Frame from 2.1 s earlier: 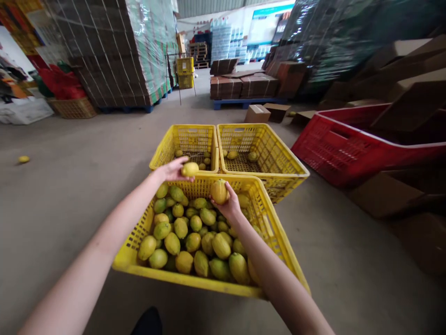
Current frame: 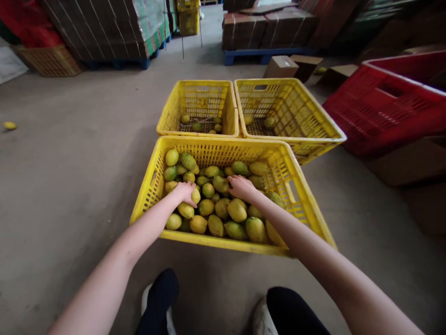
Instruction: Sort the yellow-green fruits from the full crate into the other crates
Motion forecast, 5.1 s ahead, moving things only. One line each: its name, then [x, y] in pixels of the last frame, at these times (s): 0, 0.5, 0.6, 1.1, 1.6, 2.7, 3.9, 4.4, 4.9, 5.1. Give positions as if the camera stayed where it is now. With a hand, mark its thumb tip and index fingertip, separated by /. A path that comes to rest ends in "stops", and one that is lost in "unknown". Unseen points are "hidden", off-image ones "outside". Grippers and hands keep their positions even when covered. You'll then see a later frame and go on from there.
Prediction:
pale yellow-green lemon: [194, 195] [201, 178] [198, 167] [180, 167] [185, 166] [212, 149] [214, 157] [210, 166] [225, 151] [236, 149]
small green lemon: hidden hidden hidden hidden [211, 175] [239, 154] [243, 152] [222, 152] [204, 154] [199, 154]
left hand: [200, 207]/[196, 191] [205, 172]/[201, 177] [195, 154]/[205, 167] [173, 155]/[185, 153] [179, 154]/[191, 154] [202, 143]/[210, 140] [205, 150]/[218, 145] unknown
right hand: [230, 188]/[227, 183] [231, 186]/[231, 182] [232, 185]/[231, 182] [229, 187]/[228, 186] [204, 173]/[216, 166] [245, 141]/[240, 143] [240, 146]/[245, 142] [211, 166]/[209, 152] [219, 157]/[227, 147] [229, 151]/[240, 145]

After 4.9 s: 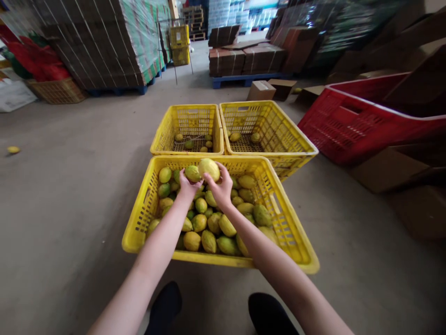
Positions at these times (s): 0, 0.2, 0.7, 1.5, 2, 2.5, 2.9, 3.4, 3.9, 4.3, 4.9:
pale yellow-green lemon: [209, 169] [219, 166] [209, 175] [217, 180] [220, 178] [218, 178] [219, 179] [219, 176] [220, 182] [221, 182] [220, 176]
small green lemon: [192, 171] [188, 171] [192, 172] [196, 175] [195, 170] [195, 173] [195, 175] [194, 173] [198, 179] [199, 178] [195, 172]
right hand: [204, 174]/[211, 166] [213, 169]/[223, 163] [201, 180]/[209, 167] [221, 172]/[216, 174] [225, 169]/[219, 170] [222, 168]/[216, 171] [225, 171]/[219, 172] [225, 170]/[221, 170] [221, 169]/[216, 170] [223, 169]/[216, 170] [226, 169]/[218, 168]

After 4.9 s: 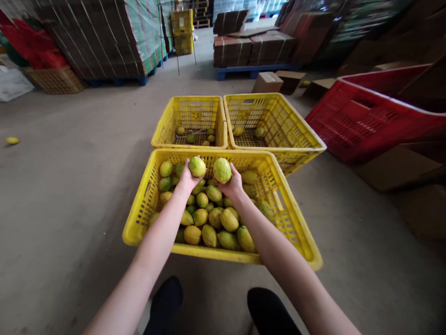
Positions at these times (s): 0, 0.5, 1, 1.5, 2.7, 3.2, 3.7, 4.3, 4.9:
pale yellow-green lemon: [222, 170] [219, 174] [222, 169] [223, 175] [200, 166] [194, 166] [201, 173] [197, 160] [196, 162]
small green lemon: [197, 167] [194, 167] [192, 163] [201, 172] [214, 165] [227, 174] [228, 175] [221, 168] [222, 172]
left hand: [188, 159]/[197, 157] [186, 161]/[196, 160] [183, 155]/[192, 155] [200, 155]/[204, 162] [193, 160]/[199, 158] [188, 157]/[197, 153] [200, 161]/[206, 159] [190, 157]/[201, 155] [189, 158]/[204, 156]
right hand: [229, 163]/[221, 162] [225, 166]/[220, 167] [227, 162]/[222, 163] [226, 163]/[221, 164] [215, 162]/[216, 162] [229, 162]/[222, 164] [229, 163]/[224, 166] stops

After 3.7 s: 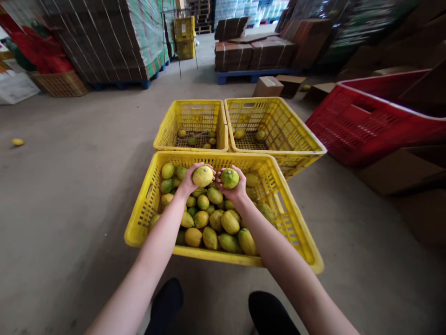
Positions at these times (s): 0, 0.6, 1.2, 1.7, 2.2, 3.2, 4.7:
pale yellow-green lemon: [202, 176] [198, 163] [198, 164] [204, 176] [211, 187] [250, 147] [250, 147]
small green lemon: [229, 178] [222, 171] [224, 174] [211, 135] [190, 145] stops
left hand: [201, 163]/[207, 162] [191, 160]/[203, 157] [190, 161]/[205, 159] [201, 169]/[209, 171] [211, 179]/[218, 187] [200, 195]/[199, 196] [183, 203]/[180, 204]
right hand: [230, 165]/[225, 169] [228, 167]/[218, 164] [227, 166]/[217, 170] [220, 128]/[215, 135] [224, 192]/[229, 193] [225, 202]/[227, 202] [255, 171]/[244, 171]

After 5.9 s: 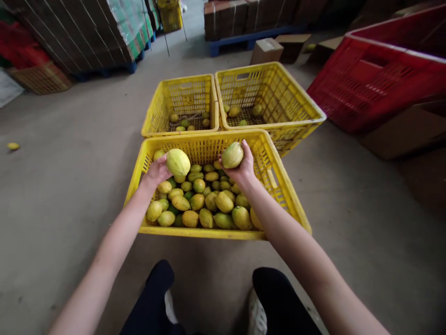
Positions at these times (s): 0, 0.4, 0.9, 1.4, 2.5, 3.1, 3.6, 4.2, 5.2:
large pale green lemon: [233, 155] [222, 153] [211, 159] [213, 154] [213, 159] [211, 159] [214, 150] [217, 151] [213, 142]
large yellow-green lemon: [178, 163] [192, 149] [192, 158] [190, 155] [185, 162] [185, 159] [190, 149] [187, 146] [192, 144]
left hand: [171, 150]/[179, 149] [185, 144]/[193, 136] [183, 149]/[190, 148] [181, 147]/[191, 147] [185, 147]/[186, 152] [184, 144]/[188, 148] [182, 146]/[193, 142] [180, 140]/[187, 142] [189, 145]/[184, 139]
right hand: [242, 141]/[233, 145] [233, 144]/[222, 144] [218, 149]/[211, 149] [219, 146]/[215, 146] [214, 141]/[204, 152] [212, 143]/[202, 152] [220, 145]/[213, 142] [221, 141]/[218, 147] [213, 145]/[222, 140]

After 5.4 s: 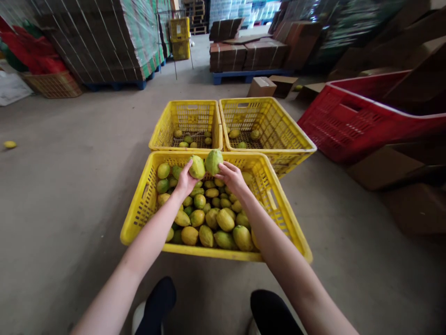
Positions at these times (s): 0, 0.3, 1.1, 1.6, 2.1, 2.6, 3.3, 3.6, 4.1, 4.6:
large pale green lemon: [213, 162] [216, 164] [222, 168] [230, 170] [222, 168] [222, 174] [220, 174] [222, 153] [216, 166] [226, 162]
large yellow-green lemon: [197, 167] [198, 168] [189, 167] [195, 172] [198, 167] [190, 170] [189, 174] [185, 154] [186, 165] [200, 165]
left hand: [193, 159]/[196, 158] [200, 162]/[198, 158] [181, 159]/[192, 155] [189, 160]/[200, 160] [189, 161]/[200, 158] [180, 161]/[190, 154] [182, 164]/[188, 158] [178, 144]/[182, 137] [182, 157]/[185, 148] [197, 161]/[201, 149]
right hand: [217, 165]/[219, 163] [215, 165]/[215, 164] [228, 160]/[220, 163] [235, 160]/[224, 161] [230, 165]/[224, 160] [230, 165]/[221, 162] [225, 166]/[222, 162] [227, 141]/[225, 140] [223, 157]/[219, 154] [234, 150]/[229, 150]

